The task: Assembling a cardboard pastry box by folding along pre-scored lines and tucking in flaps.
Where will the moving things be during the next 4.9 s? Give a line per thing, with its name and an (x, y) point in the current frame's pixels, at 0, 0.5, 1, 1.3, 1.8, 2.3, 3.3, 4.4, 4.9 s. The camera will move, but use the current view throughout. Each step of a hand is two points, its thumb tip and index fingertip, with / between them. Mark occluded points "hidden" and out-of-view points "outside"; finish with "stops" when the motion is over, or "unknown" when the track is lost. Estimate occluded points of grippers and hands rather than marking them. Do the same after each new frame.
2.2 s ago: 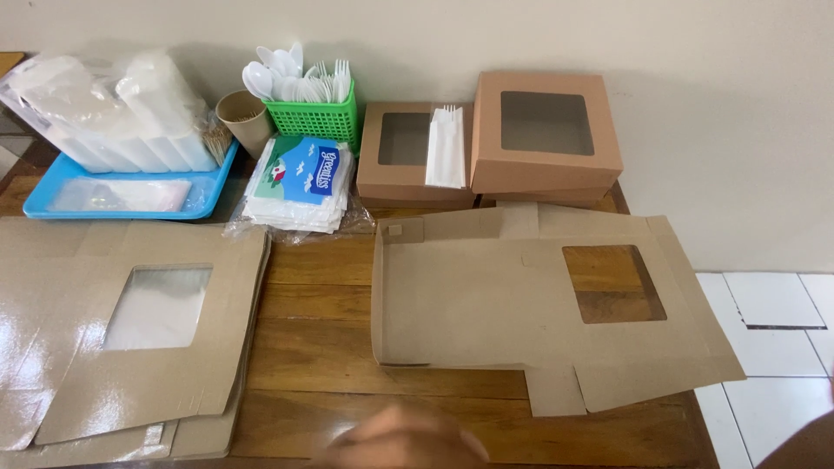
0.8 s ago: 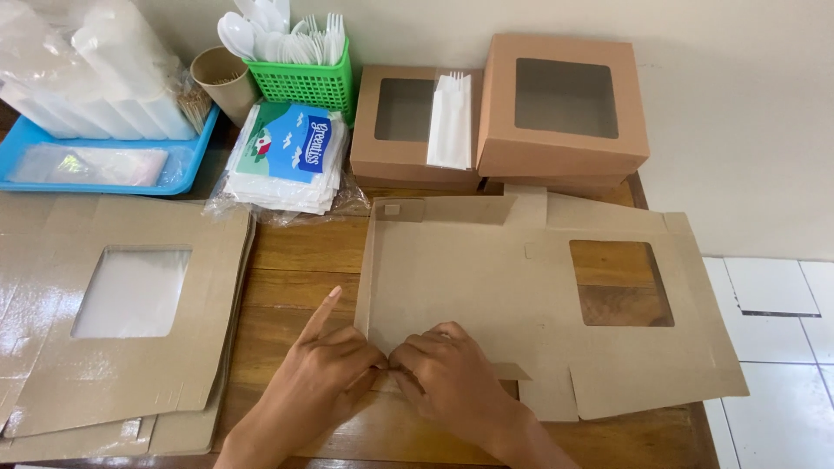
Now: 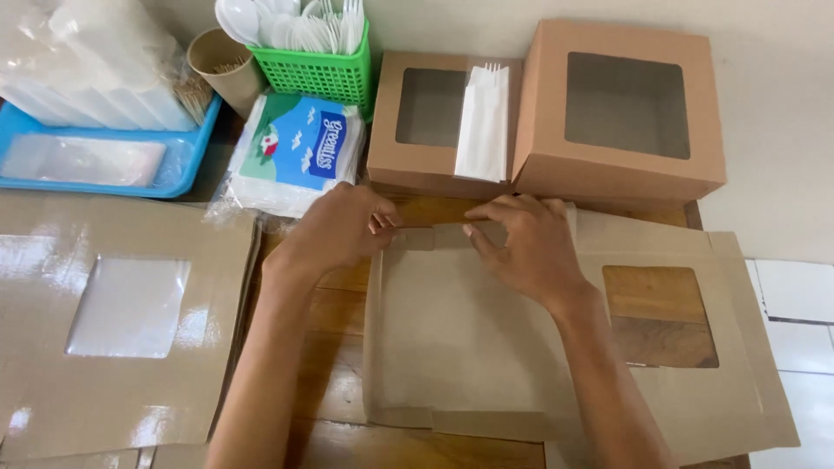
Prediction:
brown cardboard pastry box with window lid: (567, 334) (562, 327) (547, 337) (549, 344) (557, 345) (553, 353) (545, 345) (548, 354) (549, 354)
left hand: (388, 238)/(403, 230) (379, 240)/(394, 236) (370, 242)/(381, 226) (447, 293)/(447, 249) (521, 449)/(519, 446) (494, 454)/(496, 440) outside/(516, 440) outside/(534, 461) outside/(522, 452)
right hand: (468, 228)/(468, 221) (497, 237)/(486, 227) (521, 245)/(514, 218) (644, 372)/(633, 329) (623, 467)/(625, 434) outside/(591, 462) (560, 374)/(562, 386) (571, 451)/(568, 425) outside/(561, 442)

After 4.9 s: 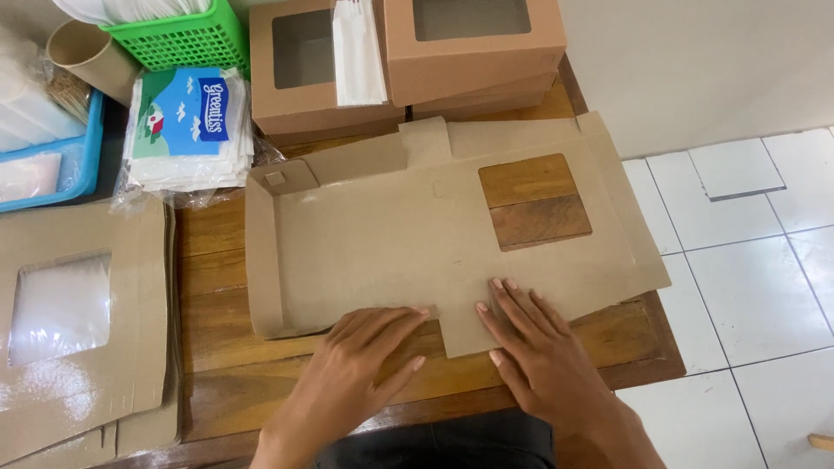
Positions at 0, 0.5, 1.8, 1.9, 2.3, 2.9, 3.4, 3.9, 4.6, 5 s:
brown cardboard pastry box with window lid: (447, 233) (452, 231) (441, 217) (440, 215) (445, 250) (456, 266) (461, 264) (465, 277) (468, 286) (462, 288)
left hand: (422, 361)/(428, 314) (392, 335)/(405, 324) (383, 326)/(401, 321) (384, 324)/(401, 321) (393, 360)/(407, 344) (403, 376)/(411, 365) (413, 395)/(412, 369) (452, 341)/(439, 311) (461, 336)/(474, 286) (457, 319)/(456, 296)
right hand: (493, 353)/(477, 307) (502, 315)/(491, 299) (451, 287)/(438, 292) (448, 291)/(437, 298) (462, 336)/(455, 339) (580, 343)/(582, 306) (615, 318)/(672, 283) (697, 334)/(731, 306) (601, 391)/(566, 329) (517, 368)/(491, 324)

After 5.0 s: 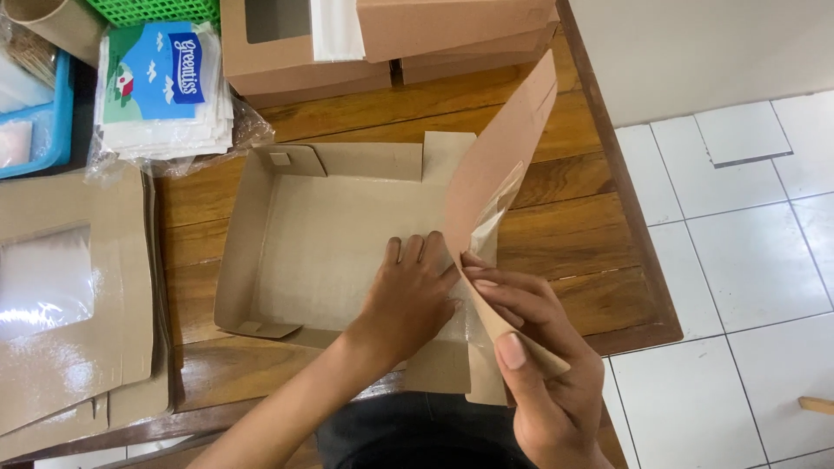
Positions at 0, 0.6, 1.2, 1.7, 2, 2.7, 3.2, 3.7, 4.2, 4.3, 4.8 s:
brown cardboard pastry box with window lid: (453, 254) (452, 235) (439, 236) (437, 217) (427, 213) (413, 211) (409, 203) (417, 206) stops
left hand: (451, 288)/(450, 265) (423, 302)/(424, 272) (389, 338)/(395, 327) (397, 328)/(397, 336) (390, 338)/(402, 341) (386, 336)/(403, 330) (390, 328)/(405, 324) (400, 318)/(411, 320) (399, 312)/(415, 314) (399, 312)/(415, 314) (400, 311)/(413, 321)
right hand: (507, 334)/(481, 289) (717, 282)/(723, 247) (481, 327)/(478, 307) (439, 282)/(430, 283) (418, 288)/(415, 293) (397, 289)/(410, 304) (385, 291)/(407, 310) (391, 289)/(409, 305) (392, 282)/(402, 296) (391, 283)/(403, 296) (396, 291)/(403, 306)

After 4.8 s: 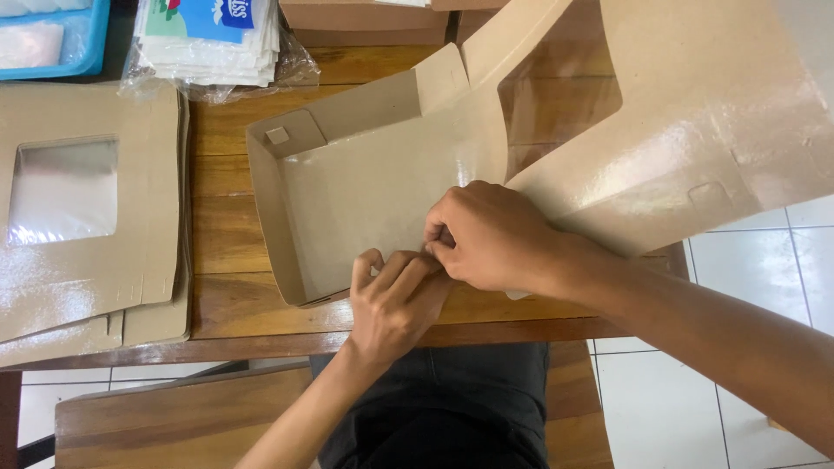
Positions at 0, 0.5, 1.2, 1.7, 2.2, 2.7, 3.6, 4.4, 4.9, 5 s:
brown cardboard pastry box with window lid: (472, 154) (471, 158) (472, 172) (473, 172) (474, 171) (474, 172) (497, 228) (461, 200) (366, 172) (344, 169)
left hand: (437, 264)/(447, 277) (450, 262)/(437, 269) (435, 275)/(441, 259) (428, 280)/(435, 278) (420, 273)/(427, 287) (431, 271)/(433, 273) (418, 321)/(450, 323) (316, 132)/(296, 89) (313, 269)/(316, 213) (278, 282)/(288, 204)
right hand: (438, 242)/(442, 258) (494, 286)/(426, 222) (495, 272)/(436, 208) (483, 288)/(439, 220) (474, 282)/(440, 216) (468, 281)/(432, 214) (599, 212)/(613, 104) (604, 351)/(629, 322) (334, 362)/(303, 261) (317, 376)/(291, 258)

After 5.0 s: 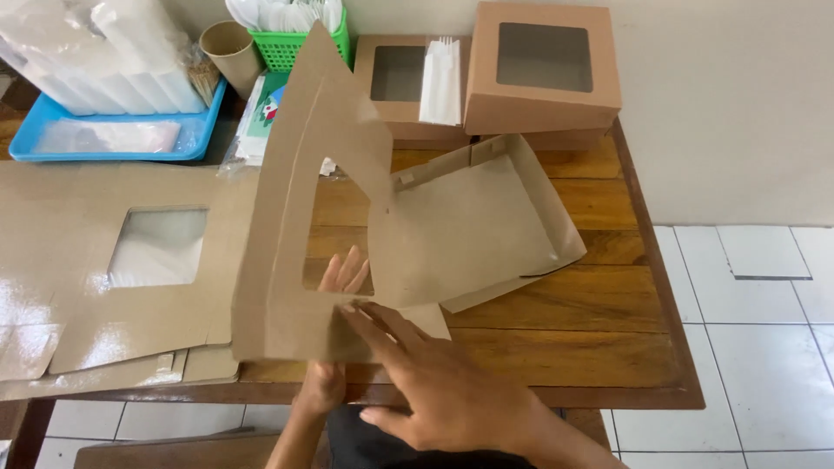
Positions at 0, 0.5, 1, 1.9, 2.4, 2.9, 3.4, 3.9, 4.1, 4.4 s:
brown cardboard pastry box with window lid: (397, 237) (387, 237) (392, 246) (391, 238) (400, 230) (410, 225) (418, 222) stops
left hand: (343, 319)/(350, 262) (271, 319)/(198, 333) (358, 353)/(378, 322) (391, 303)/(391, 307) (415, 289)/(422, 310) (424, 294)/(431, 309) (424, 296)/(433, 315) (438, 294)/(442, 306) (435, 295)/(442, 306) (438, 301)/(446, 295)
right hand: (362, 403)/(350, 302) (466, 314)/(453, 304) (465, 329)/(454, 317) (467, 332)/(453, 320) (447, 332)/(444, 325) (450, 308)/(445, 317) (449, 310)/(443, 323) (454, 308)/(449, 317) (459, 306)/(454, 317) (459, 309)/(447, 322)

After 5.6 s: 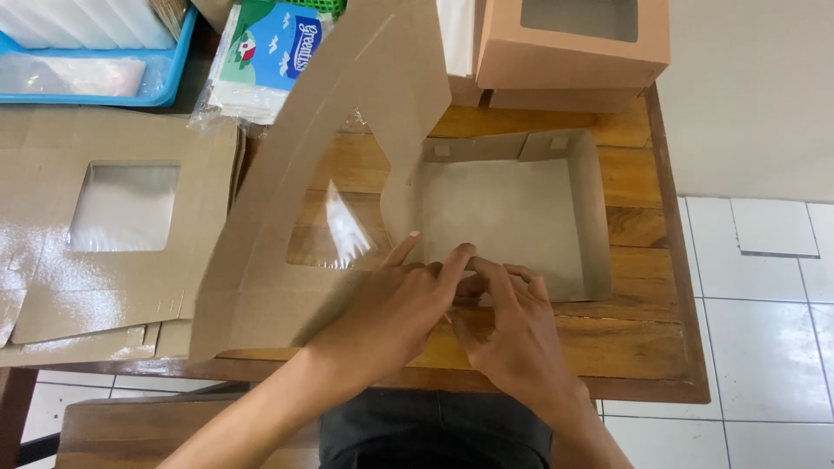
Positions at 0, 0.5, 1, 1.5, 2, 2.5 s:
brown cardboard pastry box with window lid: (408, 212) (406, 211) (418, 210) (418, 202) (399, 214) (395, 228)
left hand: (409, 305)/(468, 252) (424, 317)/(473, 236) (422, 287)/(441, 279) (403, 288)/(434, 255) (415, 290)/(426, 273) (385, 335)/(412, 304)
right hand: (452, 315)/(463, 262) (455, 317)/(459, 260) (439, 317)/(450, 308) (432, 316)/(439, 320) (442, 325)/(439, 311) (426, 311)/(399, 294)

